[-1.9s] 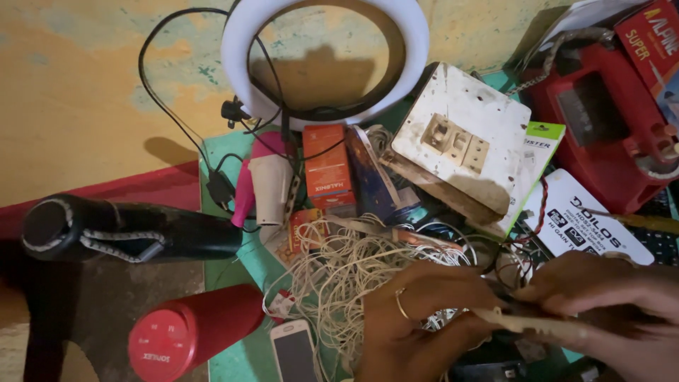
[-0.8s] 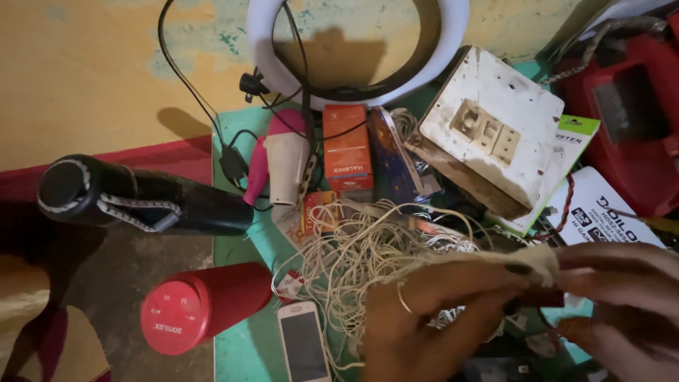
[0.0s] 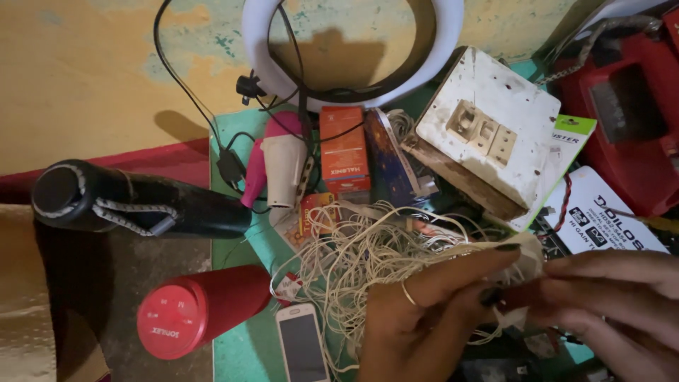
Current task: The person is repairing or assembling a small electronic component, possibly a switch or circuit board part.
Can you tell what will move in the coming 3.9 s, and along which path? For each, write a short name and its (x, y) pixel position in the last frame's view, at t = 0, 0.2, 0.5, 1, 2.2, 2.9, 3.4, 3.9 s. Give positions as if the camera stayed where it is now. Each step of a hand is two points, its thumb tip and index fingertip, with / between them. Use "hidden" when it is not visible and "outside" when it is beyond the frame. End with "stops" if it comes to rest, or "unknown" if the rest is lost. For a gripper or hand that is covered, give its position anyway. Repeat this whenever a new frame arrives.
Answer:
small white plastic casing: (520, 271) (519, 274) (515, 276) (512, 272) (516, 293) (534, 294) (533, 303) (547, 319)
small green and brown circuit board: (522, 294) (523, 292) (524, 298) (522, 292) (535, 298) (553, 296) hidden hidden
left hand: (477, 291)/(498, 255) (487, 305)/(503, 255) (485, 305)/(502, 253) (522, 333)/(501, 234) (538, 356)/(498, 252) (523, 336)/(503, 258) (526, 344)/(505, 272) (534, 353)/(520, 289)
right hand: (566, 309)/(553, 284) (554, 309)/(539, 289) (551, 328)/(548, 294) (580, 307)/(562, 269) (560, 336)/(549, 297) (560, 306)/(541, 264) (574, 307)/(550, 282) (579, 313)/(553, 282)

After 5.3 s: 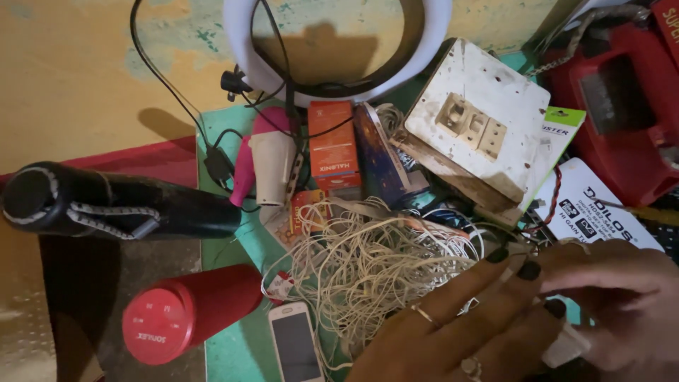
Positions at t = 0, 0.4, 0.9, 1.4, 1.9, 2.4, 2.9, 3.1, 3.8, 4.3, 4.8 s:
small white plastic casing: (562, 342) (556, 331) (534, 328) (510, 293) (480, 284) (477, 299) (460, 280) (460, 281) (471, 282) (476, 294) (484, 302)
small green and brown circuit board: hidden hidden hidden (526, 289) (490, 281) (490, 297) (470, 278) (471, 279) (487, 282) (492, 293) (499, 301)
left hand: (520, 349)/(536, 315) (513, 337)/(530, 304) (537, 359)/(513, 281) (517, 324)/(500, 263) (470, 315)/(471, 251) (471, 330)/(468, 255) (447, 312)/(457, 241) (447, 317)/(455, 239) (454, 310)/(458, 247) (457, 324)/(464, 261) (466, 325)/(472, 269)
right hand: (557, 320)/(544, 280) (557, 332)/(534, 275) (604, 308)/(552, 262) (561, 262)/(534, 251) (523, 265)/(507, 256) (524, 291)/(504, 265) (507, 271)/(493, 257) (507, 266)/(494, 254) (521, 272)/(535, 269) (524, 281)/(514, 257) (522, 280)/(525, 262)

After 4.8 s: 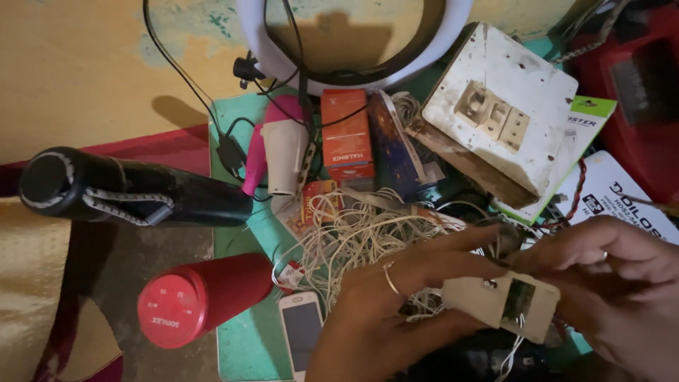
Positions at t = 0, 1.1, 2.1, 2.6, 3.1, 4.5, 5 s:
small white plastic casing: (502, 302) (499, 292) (505, 295) (513, 281) (517, 285) (446, 286) (445, 285)
small green and brown circuit board: (519, 302) (523, 292) (538, 296) (568, 284) (560, 261) (575, 265) (568, 260)
left hand: (482, 328)/(492, 270) (483, 299)/(494, 253) (500, 334)/(501, 255) (506, 339)/(506, 250) (518, 336)/(499, 244) (519, 289)/(469, 269) (515, 285)/(482, 260)
right hand: (544, 280)/(548, 262) (553, 287)/(552, 270) (587, 296)/(563, 273) (615, 289)/(609, 270) (595, 269)/(617, 262) (621, 269)/(614, 255) (615, 265)/(607, 257)

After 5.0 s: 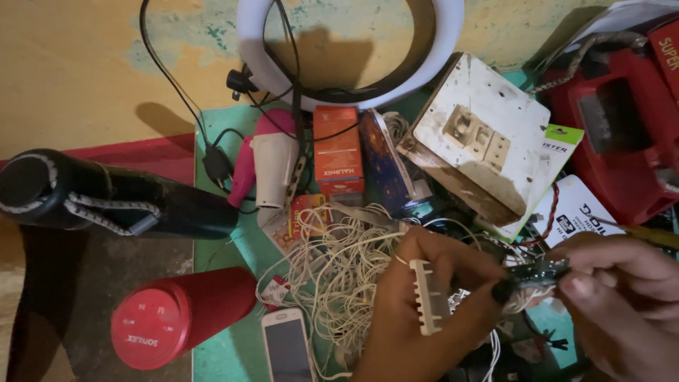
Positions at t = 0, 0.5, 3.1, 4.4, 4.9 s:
small white plastic casing: (429, 296) (425, 296) (402, 293) (398, 274) (396, 292)
small green and brown circuit board: (538, 273) (532, 274) (505, 280) (477, 265) (468, 280)
left hand: (493, 296)/(463, 272) (492, 295)/(456, 274) (354, 259)/(429, 271) (442, 278)/(440, 253) (442, 296)/(446, 259)
right hand: (577, 278)/(570, 271) (569, 275)/(558, 258) (550, 266)/(546, 233) (513, 289)/(516, 274) (473, 321)/(491, 279)

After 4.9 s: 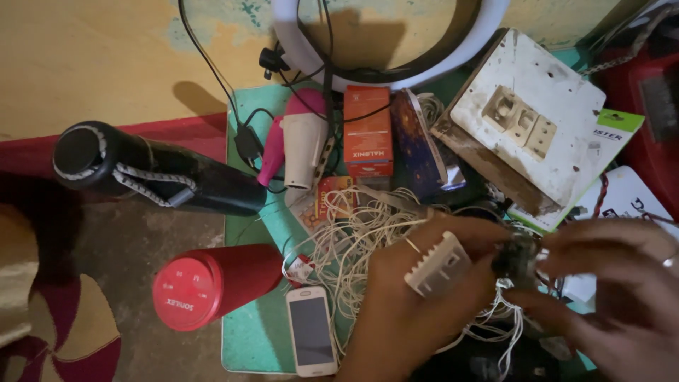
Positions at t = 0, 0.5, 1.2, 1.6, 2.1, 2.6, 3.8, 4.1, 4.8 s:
small white plastic casing: (439, 265) (435, 267) (459, 297) (495, 265) (496, 280) (484, 287) (494, 286) (492, 281) (486, 284)
small green and brown circuit board: (517, 260) (519, 257) (494, 291) (532, 253) (535, 272) (517, 282) (512, 282) (508, 280) (504, 282)
left hand: (489, 272)/(495, 235) (477, 269)/(493, 234) (447, 228)/(481, 239) (515, 347)/(497, 227) (514, 335)/(494, 240) (501, 345)/(497, 242) (488, 311)/(490, 254) (488, 311)/(492, 250) (484, 316)/(489, 245)
right hand: (517, 304)/(540, 261) (510, 302)/(536, 238) (532, 321)/(519, 267) (523, 274)/(554, 227) (522, 305)/(553, 236) (506, 339)/(510, 319) (518, 319)/(518, 300) (521, 318)/(521, 292) (521, 329)/(519, 290)

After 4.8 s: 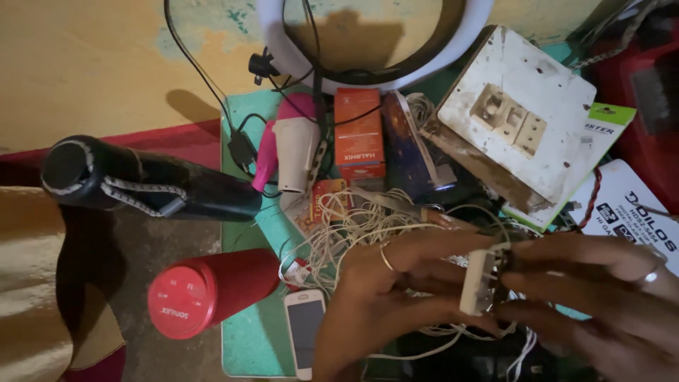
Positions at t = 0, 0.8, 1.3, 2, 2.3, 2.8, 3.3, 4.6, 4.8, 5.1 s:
small white plastic casing: (481, 281) (481, 279) (489, 267) (484, 267) (490, 272) (504, 297) (508, 299) (496, 303) (501, 302) (502, 280)
small green and brown circuit board: (501, 278) (584, 259) (517, 263) (583, 265) (578, 282) (529, 290) (527, 293) (516, 298) (520, 297) (521, 280)
left hand: (478, 314)/(481, 242) (468, 327)/(472, 241) (483, 308)/(487, 226) (468, 306)/(466, 221) (476, 316)/(476, 232) (503, 332)/(495, 247) (504, 323)/(504, 244) (487, 330)/(498, 258) (491, 329)/(510, 257) (499, 319)/(513, 242)
right hand: (519, 325)/(516, 286) (607, 261)/(592, 255) (544, 275)/(546, 247) (611, 282)/(579, 242) (586, 291)/(585, 256) (539, 325)/(539, 301) (546, 342)/(530, 308) (507, 325)/(517, 319) (513, 331)/(523, 314) (517, 328)/(524, 297)

